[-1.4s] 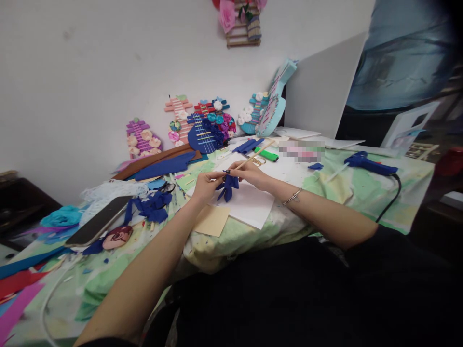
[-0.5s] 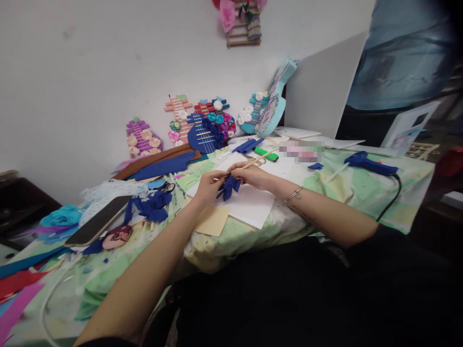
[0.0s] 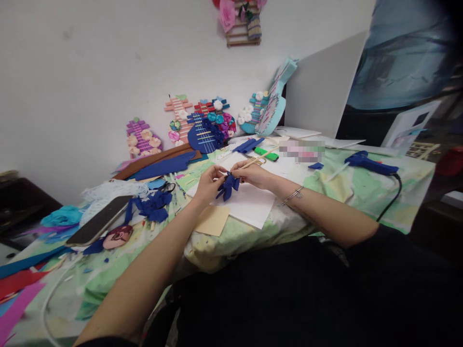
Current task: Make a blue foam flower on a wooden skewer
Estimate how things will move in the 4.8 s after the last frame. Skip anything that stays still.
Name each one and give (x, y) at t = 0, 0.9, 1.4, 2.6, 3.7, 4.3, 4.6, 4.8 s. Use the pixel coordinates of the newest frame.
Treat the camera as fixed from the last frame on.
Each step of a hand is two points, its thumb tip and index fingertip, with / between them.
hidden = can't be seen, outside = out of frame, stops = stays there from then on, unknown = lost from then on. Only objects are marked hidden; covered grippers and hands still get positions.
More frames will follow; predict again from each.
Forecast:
left hand: (228, 178)/(227, 172) (231, 180)/(228, 178) (231, 175)/(229, 177) (227, 170)/(231, 178) stops
right hand: (231, 175)/(233, 175) (232, 176)/(234, 176) (231, 175)/(231, 172) (228, 169)/(237, 173) (228, 166)/(239, 171) (230, 172)/(234, 172) stops

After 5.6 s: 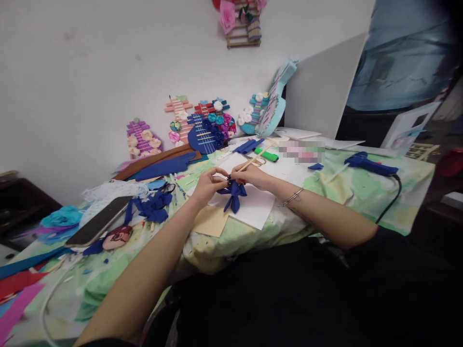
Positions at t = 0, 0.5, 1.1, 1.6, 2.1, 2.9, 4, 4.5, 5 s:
blue foam flower: (234, 192) (234, 191) (233, 189) (232, 187) (231, 186) stops
right hand: (230, 178)/(235, 181) (230, 177)/(233, 180) (231, 176)/(234, 179) (232, 175)/(234, 177) (232, 175)/(233, 175) (233, 175)/(233, 172) (232, 176)/(231, 172) stops

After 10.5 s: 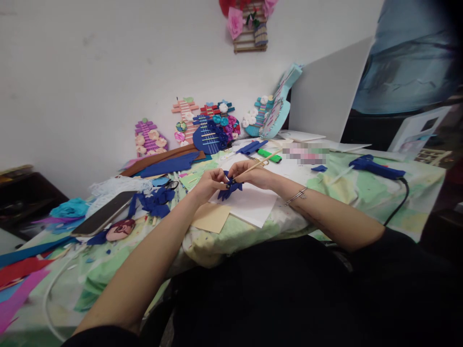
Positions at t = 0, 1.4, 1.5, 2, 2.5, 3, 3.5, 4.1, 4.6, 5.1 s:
wooden skewer: (252, 168) (248, 172) (250, 164) (239, 171) (236, 170) stops
left hand: (228, 190)/(218, 180) (228, 183)/(220, 180) (228, 183)/(220, 180) (234, 188)/(226, 183) (230, 174)/(228, 174) (233, 182)/(233, 175) (231, 179)/(227, 173) (231, 179)/(225, 173) (231, 179)/(230, 172) (231, 178)/(228, 170)
right hand: (236, 182)/(230, 177) (255, 172)/(248, 172) (258, 168)/(250, 167) (234, 175)/(236, 175) (233, 176)/(237, 173) (234, 176)/(234, 173) (238, 180)/(232, 172) (239, 179)/(234, 170) (238, 170)/(234, 174) (240, 169)/(229, 167)

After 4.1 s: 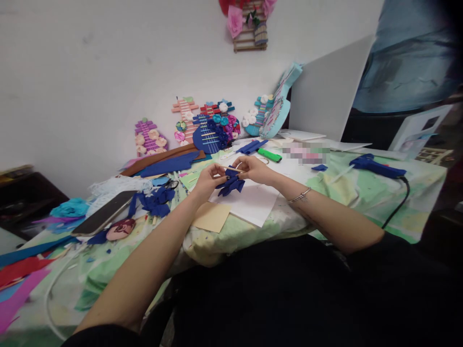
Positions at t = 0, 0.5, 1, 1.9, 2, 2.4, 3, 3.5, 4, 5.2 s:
left hand: (231, 179)/(225, 173) (231, 178)/(230, 172) (231, 177)/(228, 170) (229, 171)/(227, 171) (229, 172)/(227, 171) (229, 175)/(227, 171) (227, 170)/(225, 171) (230, 173)/(228, 171) (230, 172)/(229, 173) (232, 177)/(232, 172)
right hand: (239, 178)/(234, 170) (238, 169)/(234, 173) (240, 169)/(229, 166) (238, 169)/(228, 169) (238, 169)/(229, 167) (237, 169)/(235, 171) (235, 171)/(233, 172) (238, 169)/(234, 171) (238, 168)/(234, 171) (234, 171)/(238, 174)

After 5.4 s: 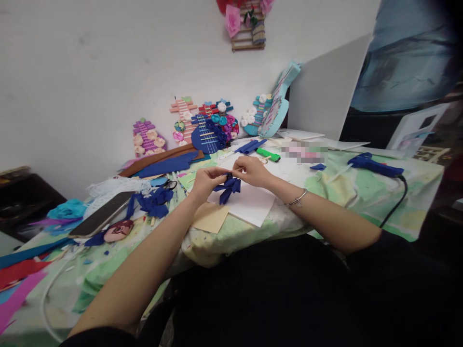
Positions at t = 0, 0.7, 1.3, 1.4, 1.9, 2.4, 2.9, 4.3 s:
wooden skewer: (242, 170) (245, 170) (245, 170) (245, 169) (245, 163) (247, 159) (246, 161) (230, 156)
left hand: (231, 178)/(230, 172) (232, 177)/(231, 174) (231, 179)/(230, 174) (229, 179)/(229, 174) (229, 175)/(226, 172) (230, 180)/(227, 177) (228, 182)/(227, 176) (227, 175)/(219, 171)

